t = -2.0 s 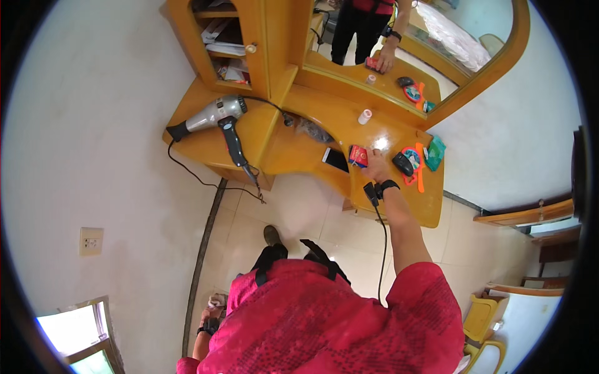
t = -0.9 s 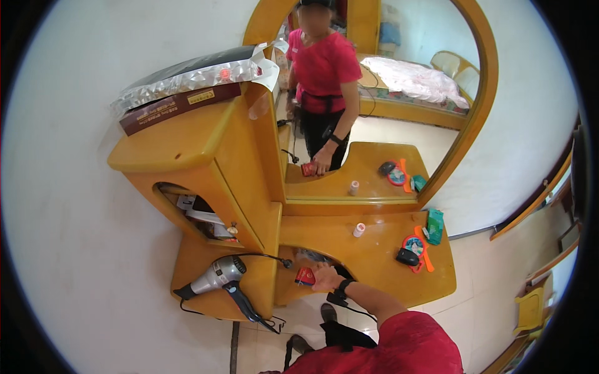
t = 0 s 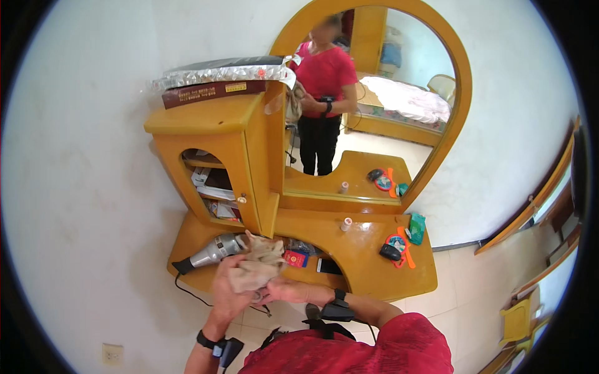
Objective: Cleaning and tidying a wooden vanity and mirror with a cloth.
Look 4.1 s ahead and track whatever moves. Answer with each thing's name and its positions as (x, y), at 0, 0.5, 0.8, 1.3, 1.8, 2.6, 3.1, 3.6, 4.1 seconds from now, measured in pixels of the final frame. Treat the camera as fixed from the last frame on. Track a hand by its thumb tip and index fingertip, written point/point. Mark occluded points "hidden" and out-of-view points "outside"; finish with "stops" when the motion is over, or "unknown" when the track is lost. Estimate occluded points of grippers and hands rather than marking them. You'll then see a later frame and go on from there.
beige cloth with orange stripes: (256, 263) (319, 241) (319, 138) (272, 207) (277, 148) (286, 161) (272, 211) (279, 215) (281, 216)
long black and silver foil box: (225, 73) (225, 73) (225, 73) (225, 73) (225, 73) (225, 73) (225, 73) (240, 80) (225, 48)
left hand: (260, 284)/(246, 262) (258, 278)/(259, 248) (198, 173)/(185, 135) (220, 151)/(199, 117) (222, 148)/(199, 120) (230, 143)/(210, 114) (191, 88)/(210, 43) (209, 102)/(222, 68) (207, 77)/(202, 50)
right hand: (269, 287)/(248, 285) (339, 239)/(325, 229) (315, 143)/(313, 126) (264, 202)/(261, 195) (256, 171)/(252, 158) (262, 179)/(262, 165) (263, 218)/(259, 209) (271, 223)/(269, 220) (276, 227)/(273, 221)

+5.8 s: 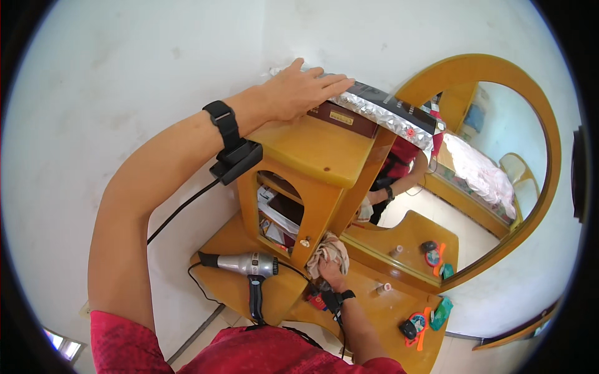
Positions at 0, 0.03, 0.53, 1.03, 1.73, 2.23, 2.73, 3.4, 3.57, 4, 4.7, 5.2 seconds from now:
beige cloth with orange stripes: (328, 254) (328, 255) (329, 255) (330, 256) (329, 255) (327, 255) (328, 256) (332, 250) (360, 251) (351, 133) (309, 175) (283, 180)
long black and silver foil box: (365, 103) (366, 103) (364, 106) (359, 103) (366, 85) (370, 84) (385, 86) (363, 95) (391, 68) (401, 40) (376, 11) outside
flat maroon box with gold label: (332, 115) (332, 115) (332, 115) (332, 115) (332, 115) (332, 115) (340, 93) (326, 98) (342, 85) (287, 67) (245, 61) (194, 48)
left hand: (306, 108)/(349, 81) (307, 107)/(351, 80) (307, 101)/(348, 68) (308, 104)/(316, 73) (304, 86)/(322, 53) (312, 115)/(332, 44) (316, 91)/(344, 44) (306, 96)/(322, 70) (316, 92)/(321, 57) (258, 59)/(253, 16) (250, 69)/(217, 15) (226, 84)/(172, 15)
right hand: (318, 261)/(319, 257) (319, 261)/(319, 257) (318, 264)/(318, 260) (318, 264)/(319, 257) (316, 264)/(316, 258) (315, 265)/(316, 258) (316, 264)/(315, 261) (339, 246)/(333, 240) (376, 250)/(368, 238) (365, 150)/(353, 129) (358, 162)/(342, 138) (362, 129)/(339, 112)

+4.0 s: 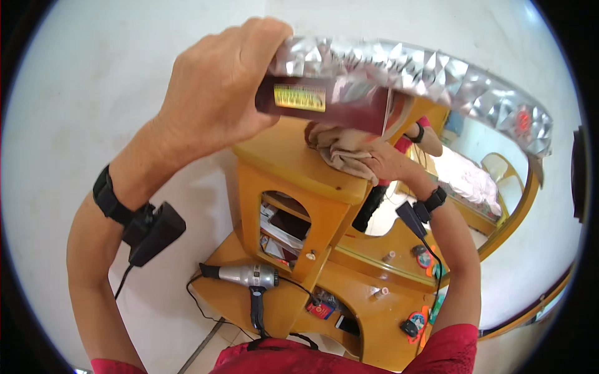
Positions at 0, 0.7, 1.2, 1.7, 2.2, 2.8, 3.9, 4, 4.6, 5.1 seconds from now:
beige cloth with orange stripes: (344, 150) (309, 191) (286, 198) (258, 206) (439, 131) (355, 146) (337, 199) (355, 204) (376, 250) (361, 185)
long black and silver foil box: (407, 73) (392, 49) (355, 6) outside outside (358, 13) (393, 99) (387, 118) (373, 122) (365, 127)
flat maroon box with gold label: (326, 103) (295, 96) (251, 78) (283, 68) (293, 61) (286, 93) (339, 121) (335, 135) (332, 131) (327, 138)
left hand: (277, 86)/(282, 44) (272, 96)/(250, 40) (250, 109)/(200, 32) (259, 110)/(215, 38) (260, 100)/(218, 25) (262, 117)/(218, 56) (308, 119)/(316, 79) (310, 130)/(324, 97) (326, 146)/(345, 99) (308, 139)/(318, 105)
right hand: (359, 165)/(346, 145) (354, 177)/(338, 155) (356, 146)/(333, 130) (291, 187)/(257, 169) (455, 99)/(442, 88) (335, 141)/(328, 132) (363, 211)/(344, 177) (377, 217)/(364, 182) (391, 257)/(386, 225) (357, 182)/(370, 165)

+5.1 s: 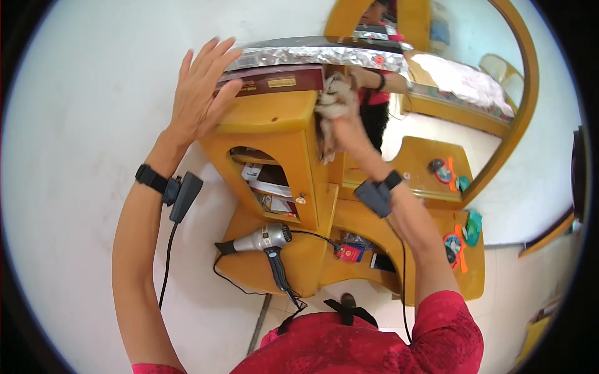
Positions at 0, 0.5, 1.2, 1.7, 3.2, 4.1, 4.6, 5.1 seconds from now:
beige cloth with orange stripes: (335, 110) (337, 143) (336, 194) (348, 133) (355, 162) (260, 245) (271, 170) (286, 180)
left hand: (241, 84)/(238, 50) (243, 86)/(240, 56) (239, 88)/(227, 56) unknown
right hand: (328, 108)/(338, 87) (330, 147)/(326, 137) (331, 191)/(327, 189) (329, 149)/(327, 139) (346, 157)/(344, 152) (270, 272)/(257, 243) (270, 139)/(246, 116) (273, 115)/(272, 110)

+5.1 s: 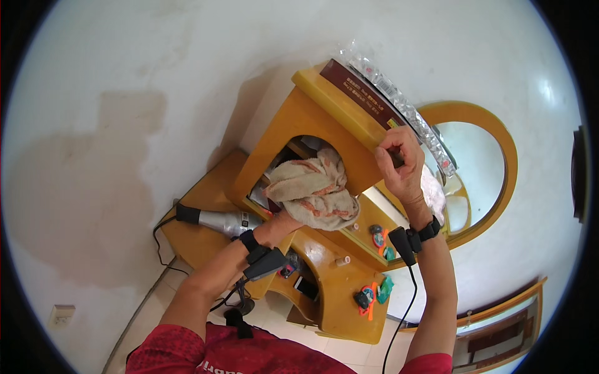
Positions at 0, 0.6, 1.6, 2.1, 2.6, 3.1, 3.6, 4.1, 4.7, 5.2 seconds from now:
beige cloth with orange stripes: (313, 190) (309, 194) (249, 147) (270, 108) (253, 95) (248, 133) (246, 153) (273, 109) (243, 154) (241, 162)
left hand: (299, 178)/(317, 168) (306, 218)/(311, 202) (279, 144)/(277, 119) (287, 117)/(286, 93) (270, 100)/(270, 80) (252, 142)/(262, 127) (255, 159)/(262, 151) (288, 120)/(300, 102) (232, 159)/(235, 156) (221, 179)/(225, 169)
right hand: (379, 148)/(386, 146) (380, 145)/(386, 147) (379, 142)/(385, 145) (379, 140)/(386, 143) (376, 138)/(382, 142) (380, 142)/(386, 146) (389, 144)/(393, 149) (389, 148)/(393, 151) (386, 144)/(390, 145) (392, 147)/(395, 150)

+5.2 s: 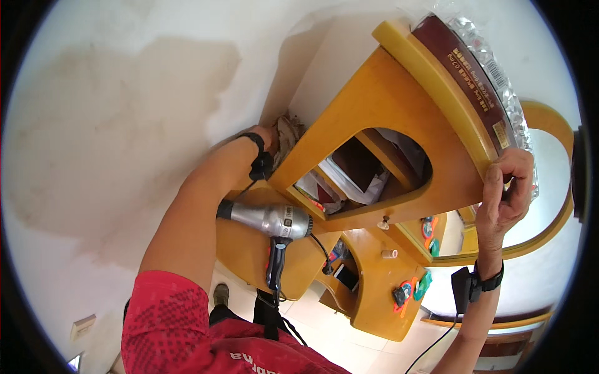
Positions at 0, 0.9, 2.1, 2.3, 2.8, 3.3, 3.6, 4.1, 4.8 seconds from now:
beige cloth with orange stripes: (287, 134) (250, 163) (240, 176) (231, 172) (229, 173) (226, 177) (239, 181) (250, 210) (254, 223)
silver and black corded hair dryer: (276, 222) (276, 222) (370, 305) (383, 319) (393, 299) (398, 298) stops
left hand: (263, 154)/(269, 142) (234, 179)/(231, 177) (232, 202)/(238, 187) (231, 192)/(233, 171) (232, 195)/(227, 168) (229, 196)/(229, 174) (238, 201)/(237, 182) (253, 235)/(252, 206) (264, 253)/(253, 223)
right hand: (495, 164)/(498, 169) (421, 252)/(428, 253) (343, 324)/(345, 321) (358, 324)/(357, 327) (373, 308)/(375, 311) (338, 279)/(344, 268) (294, 240)/(296, 228) (334, 313)/(335, 314) (313, 345)/(311, 347)

